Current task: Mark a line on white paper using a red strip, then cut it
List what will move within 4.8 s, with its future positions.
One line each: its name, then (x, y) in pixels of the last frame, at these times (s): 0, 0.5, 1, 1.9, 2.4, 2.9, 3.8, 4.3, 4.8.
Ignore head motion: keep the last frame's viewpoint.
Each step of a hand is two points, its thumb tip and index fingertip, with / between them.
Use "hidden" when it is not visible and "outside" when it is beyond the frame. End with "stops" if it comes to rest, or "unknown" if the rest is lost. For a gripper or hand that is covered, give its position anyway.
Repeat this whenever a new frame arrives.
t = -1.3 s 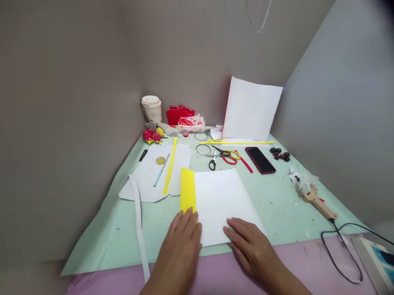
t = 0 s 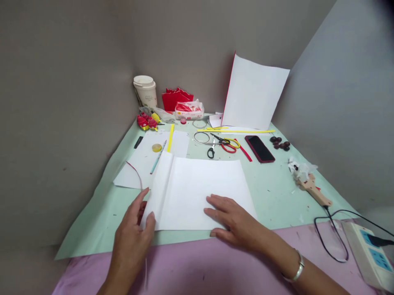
white paper sheet with yellow underside: (197, 193) (198, 193) (194, 192) (200, 190) (211, 190) (219, 192) (217, 200) (214, 195) (214, 195)
long red strip with white back: (140, 180) (140, 180) (140, 180) (140, 180) (140, 180) (140, 180) (140, 180) (122, 206) hidden
left hand: (152, 211)/(148, 192) (176, 222)/(190, 208) (193, 234)/(190, 209) (202, 221)/(200, 199) (195, 198)/(192, 183) (203, 191)/(201, 173) (203, 198)/(190, 176) (196, 197)/(190, 177) (205, 199)/(190, 174)
right hand: (214, 234)/(205, 212) (213, 230)/(205, 210) (231, 233)/(224, 216) (243, 224)/(236, 214) (247, 237)/(236, 227) (208, 247)/(201, 242) (196, 182)/(190, 171) (110, 188)/(123, 190) unknown

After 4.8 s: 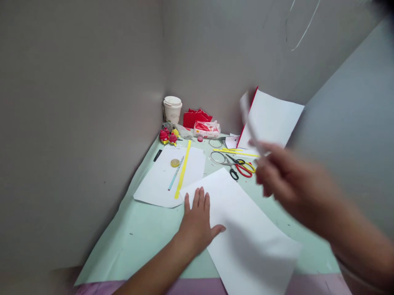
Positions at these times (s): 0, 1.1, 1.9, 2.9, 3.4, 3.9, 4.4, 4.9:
long red strip with white back: hidden (214, 245) (223, 235) (214, 233) (217, 231) (214, 225) stops
left hand: (226, 225)/(208, 195) (211, 218)/(207, 193) (210, 219)/(201, 196) (197, 221)/(198, 205) (204, 218)/(205, 197) (203, 217)/(202, 200) (202, 219)/(200, 201) (201, 218)/(199, 200)

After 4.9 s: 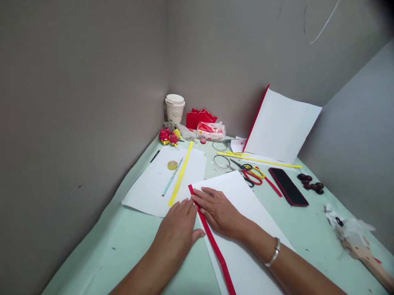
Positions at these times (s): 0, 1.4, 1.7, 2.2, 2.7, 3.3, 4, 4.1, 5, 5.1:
long red strip with white back: (213, 242) (212, 243) (212, 243) (213, 244) (213, 245) (213, 245) (215, 249) (216, 251) stops
left hand: (198, 232)/(198, 209) (199, 232)/(200, 210) (199, 231)/(198, 209) (200, 231)/(200, 210) (201, 232)/(199, 211) (200, 231)/(199, 211) (206, 217)/(200, 192) (207, 220)/(201, 193) (206, 224)/(200, 196) (207, 224)/(200, 196)

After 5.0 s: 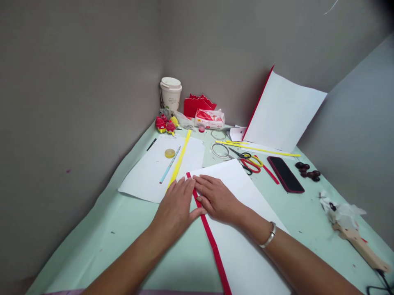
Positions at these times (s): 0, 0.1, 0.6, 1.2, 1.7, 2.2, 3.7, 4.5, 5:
long red strip with white back: (210, 234) (210, 236) (211, 237) (214, 245) (214, 246) (216, 250) (209, 237) (213, 245) (215, 248)
left hand: (203, 210)/(197, 183) (203, 210)/(197, 183) (203, 210)/(196, 183) (204, 214)/(198, 184) (208, 225)/(196, 183) stops

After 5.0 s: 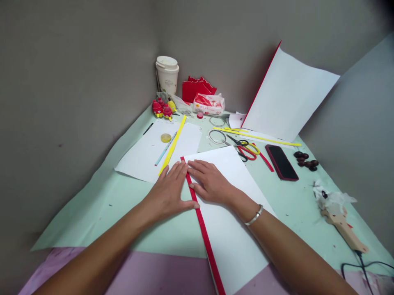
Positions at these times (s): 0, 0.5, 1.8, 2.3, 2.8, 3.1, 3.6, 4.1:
long red strip with white back: (203, 224) (200, 223) (201, 223) (201, 222) (201, 221) (199, 217) (194, 208) (194, 208)
right hand: (193, 185)/(185, 169) (193, 186)/(185, 169) (193, 186)/(185, 169) (193, 186)/(185, 169) (193, 186)/(185, 169) (192, 186)/(185, 168) (196, 179)/(191, 167) (241, 145)/(241, 144)

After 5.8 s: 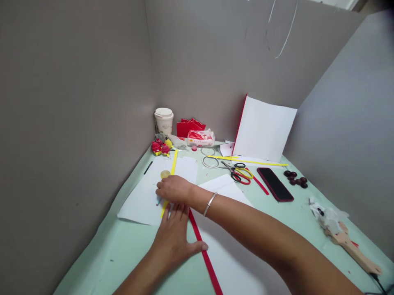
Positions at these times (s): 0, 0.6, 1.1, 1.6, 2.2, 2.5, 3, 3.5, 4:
light blue pencil: (159, 200) (203, 179) (201, 216) (198, 219) (197, 218) (196, 218) (197, 218) (197, 218) (202, 212)
right hand: (164, 193)/(165, 196) (207, 172)/(207, 173) (199, 226)/(195, 223) (200, 227)/(196, 226) (201, 227)/(195, 225) (200, 228)/(194, 225) (201, 228)/(194, 224) (200, 230)/(193, 225) (202, 219)/(199, 214)

